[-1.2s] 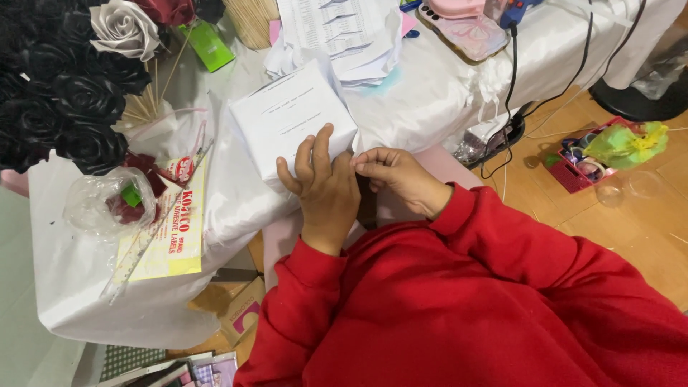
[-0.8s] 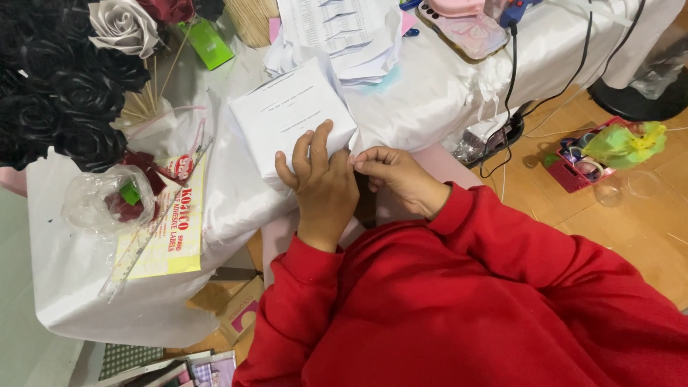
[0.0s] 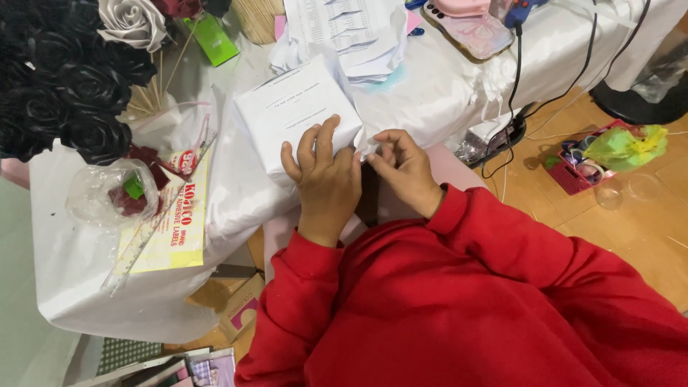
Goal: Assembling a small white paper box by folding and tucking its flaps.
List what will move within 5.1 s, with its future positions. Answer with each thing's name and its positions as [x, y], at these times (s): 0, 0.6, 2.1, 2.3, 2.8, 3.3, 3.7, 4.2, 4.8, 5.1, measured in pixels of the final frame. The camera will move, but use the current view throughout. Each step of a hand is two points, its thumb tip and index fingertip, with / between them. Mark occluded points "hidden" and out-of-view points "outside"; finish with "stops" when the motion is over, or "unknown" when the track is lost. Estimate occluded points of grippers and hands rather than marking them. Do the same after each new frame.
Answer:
left hand: [359, 152]/[348, 159] [354, 152]/[351, 158] [351, 163]/[344, 174] [347, 158]/[343, 168] [344, 165]/[336, 175] [347, 169]/[339, 177] [348, 169]/[341, 175] [350, 167]/[346, 176] [350, 161]/[343, 171] [344, 157]/[342, 173]
right hand: [370, 156]/[375, 141] [371, 149]/[373, 133] [362, 154]/[365, 117] [362, 157]/[363, 117] [356, 161]/[352, 120] [358, 162]/[351, 118] [358, 159]/[360, 119] [359, 167]/[355, 154] [360, 168]/[360, 167] [357, 169]/[357, 170]

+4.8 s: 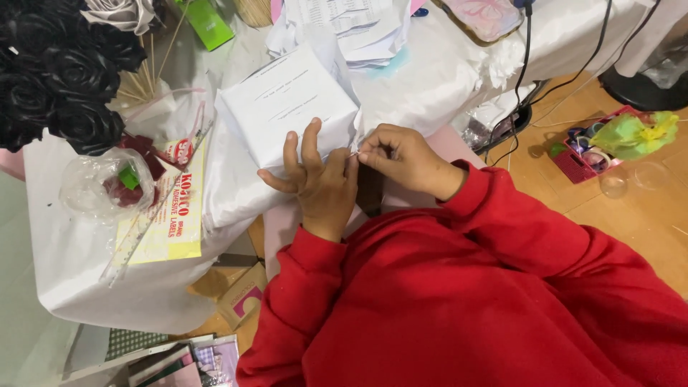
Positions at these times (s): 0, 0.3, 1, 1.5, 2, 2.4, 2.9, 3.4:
white paper box with printed text: [288, 111] [289, 108] [291, 110] [293, 102] [293, 103] [297, 102] [297, 104] [303, 104]
small white tape backing strip: [356, 154] [355, 153] [356, 163] [461, 101] [491, 63] [496, 46] hidden hidden
left hand: [351, 148]/[343, 159] [345, 144]/[342, 160] [350, 145]/[344, 160] [359, 149]/[342, 144] [332, 160]/[320, 155] [296, 171]/[262, 158] [288, 172]/[258, 157] [321, 171]/[298, 153]
right hand: [361, 156]/[362, 155] [358, 157]/[358, 157] [359, 174]/[361, 173] [456, 93]/[465, 99] [492, 61]/[503, 70] [495, 54]/[515, 37] [383, 147]/[382, 141] [349, 170]/[346, 155]

